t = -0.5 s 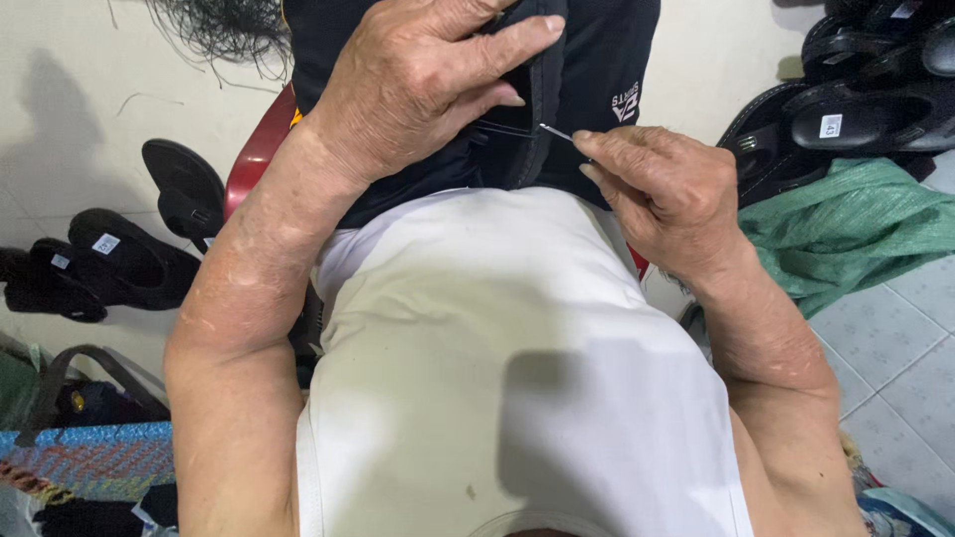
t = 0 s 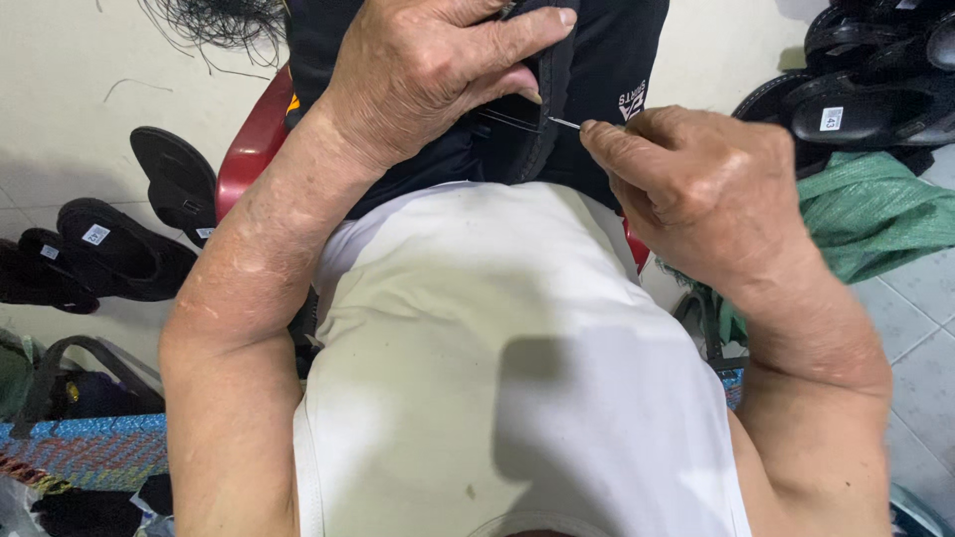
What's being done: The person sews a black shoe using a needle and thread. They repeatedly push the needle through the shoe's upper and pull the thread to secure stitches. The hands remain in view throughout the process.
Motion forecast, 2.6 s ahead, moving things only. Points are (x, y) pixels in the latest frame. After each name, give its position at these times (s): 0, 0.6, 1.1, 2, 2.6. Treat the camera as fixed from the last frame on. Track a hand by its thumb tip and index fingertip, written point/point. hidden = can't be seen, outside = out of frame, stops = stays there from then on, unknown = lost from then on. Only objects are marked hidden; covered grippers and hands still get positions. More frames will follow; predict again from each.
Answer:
metal sewing awl: (588, 130) (560, 118) (566, 115) (644, 172) (664, 177)
black sewing thread: (510, 119) (499, 115) (515, 108) (573, 125) (574, 138)
left hand: (553, 86)/(557, 17) (538, 78)/(538, 2) (513, 138)/(504, 148) (532, 82)/(519, 65) (521, 89)/(502, 118)
right hand: (617, 137)/(588, 128) (570, 117)/(563, 106) (565, 116)/(570, 102) (617, 177)/(627, 157) (595, 179)/(596, 178)

